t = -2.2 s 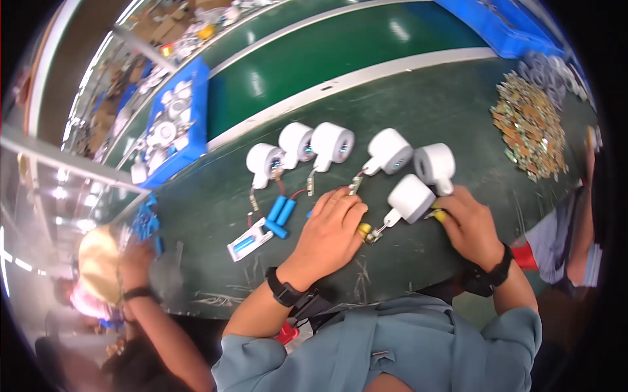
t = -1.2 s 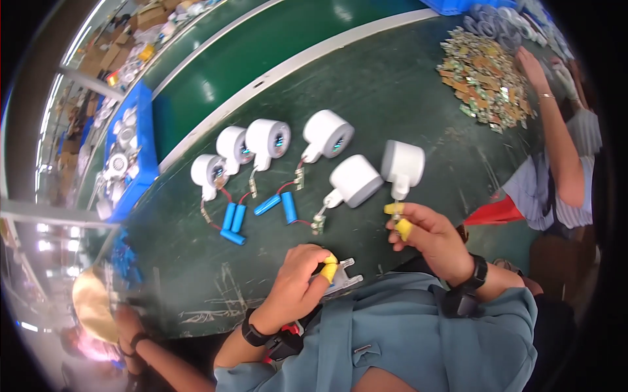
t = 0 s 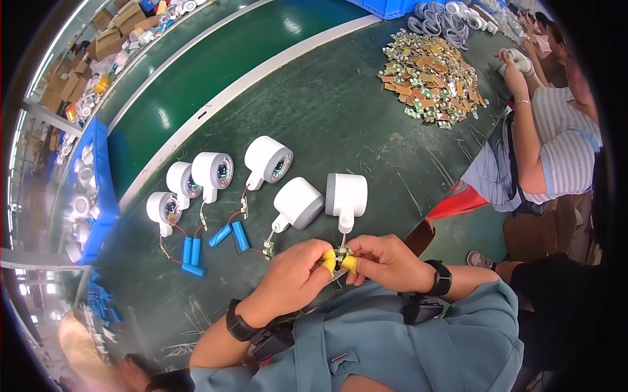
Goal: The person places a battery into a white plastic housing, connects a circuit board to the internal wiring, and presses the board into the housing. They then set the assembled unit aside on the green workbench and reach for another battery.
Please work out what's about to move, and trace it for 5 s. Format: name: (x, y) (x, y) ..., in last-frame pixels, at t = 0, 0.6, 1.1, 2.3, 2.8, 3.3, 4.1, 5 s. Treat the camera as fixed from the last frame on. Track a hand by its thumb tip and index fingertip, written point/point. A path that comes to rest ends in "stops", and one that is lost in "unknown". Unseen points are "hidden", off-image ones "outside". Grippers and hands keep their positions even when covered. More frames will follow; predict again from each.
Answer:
white fan head with grey rim: (346, 195) (347, 198) (348, 198) (345, 200) (344, 200) (347, 213) (114, 264) (108, 297)
white plastic housing with battery: (337, 271) (340, 271) (341, 271) (335, 273) (343, 274) (235, 294) (120, 294) (118, 282)
small green circuit board: (341, 255) (344, 256) (345, 254) (339, 257) (347, 255) (359, 273) hidden hidden
left hand: (325, 267)/(329, 254) (329, 267)/(330, 255) (332, 267)/(328, 256) (323, 267)/(330, 253) (333, 269)/(337, 254) (349, 283)/(352, 271) (107, 292)/(104, 283) (237, 299)/(240, 285)
right hand: (352, 264)/(340, 258) (357, 262)/(344, 254) (358, 259)/(345, 252) (352, 258)/(342, 263) (363, 254)/(351, 251) (381, 178)/(370, 165) (363, 188)/(353, 175) (354, 129)/(346, 85)

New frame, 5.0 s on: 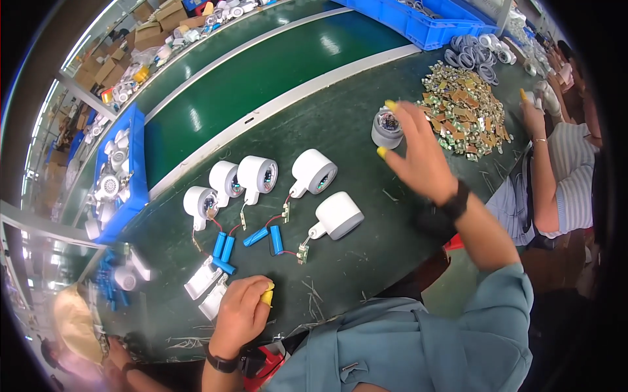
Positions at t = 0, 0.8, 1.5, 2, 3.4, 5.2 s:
white fan head with grey rim: (339, 215) (339, 215) (339, 215) (332, 188) (357, 210) (128, 293)
white fan head with brown circuit board: (388, 128) (381, 142) stops
white plastic housing: (213, 301) (256, 308) (269, 294) stops
white plastic housing: (202, 280) (202, 280) (202, 280) (205, 286) (314, 289) (158, 295)
blue cylindrical battery: (276, 239) (276, 239) (276, 239) (276, 239) (313, 290) (160, 296)
left hand: (262, 299)/(268, 286) (254, 317)/(242, 295) (300, 293)/(295, 264) (208, 305)/(195, 284) (320, 304)/(301, 265) (253, 319)/(233, 308)
right hand: (394, 153)/(393, 111) (397, 177)/(396, 162) (385, 190)/(387, 186) (357, 209)/(335, 191) (341, 295)/(329, 282) (272, 235)/(270, 230)

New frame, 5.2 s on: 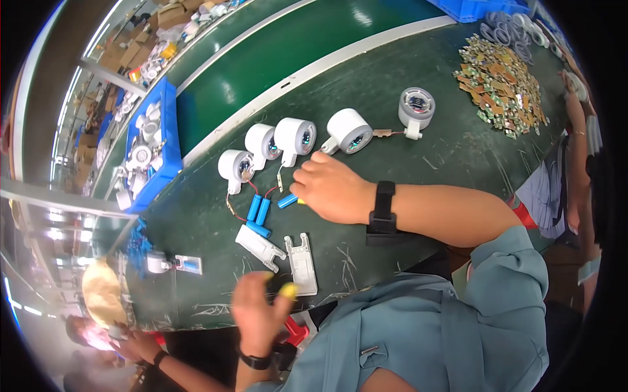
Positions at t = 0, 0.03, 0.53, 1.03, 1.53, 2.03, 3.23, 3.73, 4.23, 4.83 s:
white fan head with grey rim: (349, 130) (347, 131) (352, 150) (357, 158) (356, 158) (233, 295) (155, 248) (155, 248) (155, 248) hidden
white fan head with grey rim: (295, 136) (295, 136) (295, 136) (295, 136) (295, 136) (295, 136) (305, 139) (337, 171) (338, 169) (333, 172)
white plastic housing: (302, 267) (302, 267) (338, 254) (339, 258) (349, 254) (168, 275) (172, 282) hidden hidden hidden
white plastic housing: (259, 247) (259, 247) (259, 247) (259, 247) (259, 247) (259, 247) (305, 263) (335, 256) (336, 257) (307, 256)
blue cylindrical battery: (289, 200) (288, 201) (343, 245) (339, 255) (340, 259) (153, 276) (172, 289) hidden hidden hidden
blue cylindrical battery: (263, 211) (263, 211) (263, 211) (263, 211) (263, 211) (263, 211) (316, 211) (336, 255) (336, 256) (292, 267)
left hand: (281, 290)/(261, 278) (302, 292)/(278, 278) (328, 277)/(310, 244) (337, 276)/(317, 241) (337, 280)/(321, 250) (126, 289)/(124, 268) (290, 286)/(277, 259) (326, 278)/(312, 240) (326, 278)/(313, 241) (293, 286)/(273, 261)
right hand: (304, 202)/(303, 198) (306, 201)/(305, 197) (369, 246)/(360, 235) (362, 258)/(349, 248) (372, 228)/(363, 220) (386, 180)/(377, 176) (335, 212)/(326, 205) (360, 249)/(352, 243) (359, 252)/(352, 247) (357, 160)/(343, 166)

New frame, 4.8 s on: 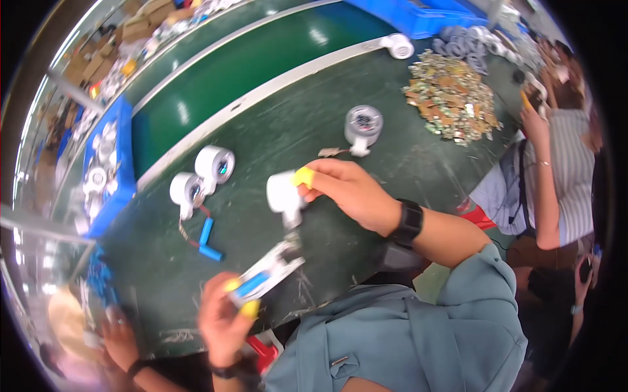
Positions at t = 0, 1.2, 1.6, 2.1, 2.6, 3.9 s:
white fan head with grey rim: (285, 191) hidden hidden hidden (111, 295) (111, 295)
white plastic housing: (265, 274) (142, 293) stops
blue cylindrical battery: (251, 285) hidden hidden hidden (140, 303) (140, 303)
left hand: (254, 304)/(232, 281) (280, 286)/(266, 258) (334, 286)/(324, 251) (337, 262)/(325, 241) (352, 225)/(342, 201) (354, 230)/(356, 210)
right hand: (307, 179)/(295, 185) (293, 170)/(295, 164) (228, 291)/(229, 282) (234, 226)/(238, 223) (344, 198)/(324, 189) (244, 129)/(236, 132)

